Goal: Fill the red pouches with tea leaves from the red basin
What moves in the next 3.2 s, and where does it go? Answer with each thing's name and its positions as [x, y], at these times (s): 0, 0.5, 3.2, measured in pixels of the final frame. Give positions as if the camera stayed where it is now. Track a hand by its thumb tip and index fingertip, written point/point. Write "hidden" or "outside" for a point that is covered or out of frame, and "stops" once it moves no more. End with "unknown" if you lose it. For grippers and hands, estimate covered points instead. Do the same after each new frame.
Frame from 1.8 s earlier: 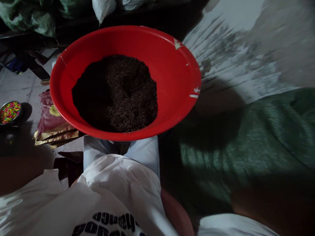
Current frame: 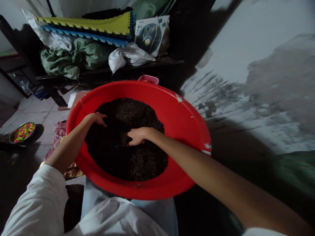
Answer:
red pouch with gold label: [60, 139] [60, 139] [60, 150]
left hand: [106, 126]/[106, 116] [109, 138]/[112, 133] [67, 129]/[64, 128]

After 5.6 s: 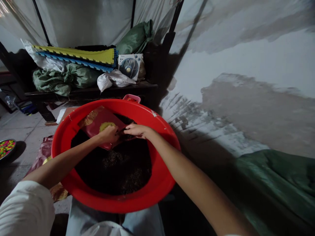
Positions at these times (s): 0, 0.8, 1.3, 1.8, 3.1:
red pouch with gold label: [102, 125] [108, 123] [127, 101] [131, 106] [125, 119]
left hand: [118, 135]/[117, 134] [116, 121]/[119, 120] [114, 112]/[121, 102] [114, 112]/[118, 105] [116, 130]/[125, 126]
right hand: [119, 136]/[121, 136] [128, 113]/[124, 112] [134, 107]/[134, 106] [116, 141]/[117, 131] [116, 152]/[112, 148]

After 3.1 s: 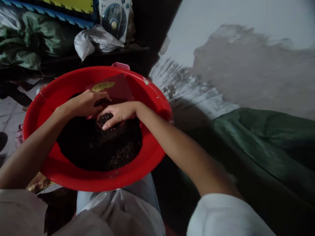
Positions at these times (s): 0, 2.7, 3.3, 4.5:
red pouch with gold label: [109, 92] [113, 82] [107, 68] [104, 93]
left hand: [100, 106]/[110, 100] [120, 114]/[105, 99] [84, 71]/[85, 86] [91, 99]/[100, 83]
right hand: [103, 132]/[98, 128] [107, 100]/[102, 104] [126, 66]/[118, 67] [101, 146]/[105, 135]

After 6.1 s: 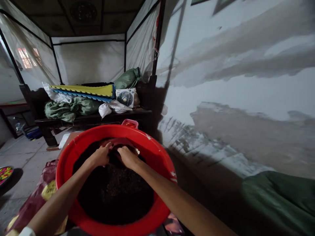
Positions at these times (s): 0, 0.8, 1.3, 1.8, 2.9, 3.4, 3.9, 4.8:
red pouch with gold label: [118, 146] [114, 136] [108, 130] [120, 149] [116, 144] [107, 131] [112, 122] [116, 150]
right hand: [115, 152]/[112, 150] [109, 211]/[102, 194] [110, 201]/[107, 198] [117, 180]/[112, 179] [118, 147]/[115, 143] [124, 138]/[123, 140] [116, 207]/[114, 183] [118, 185]/[115, 180]

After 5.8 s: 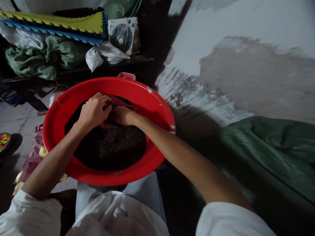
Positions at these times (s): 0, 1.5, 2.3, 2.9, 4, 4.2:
red pouch with gold label: [116, 107] [116, 112] [118, 111] [118, 114] [107, 106] [109, 98]
left hand: [109, 106]/[113, 102] [105, 106]/[113, 101] [108, 106]/[115, 102] [107, 107]/[115, 102] [109, 99]/[111, 92] [122, 121]/[124, 115]

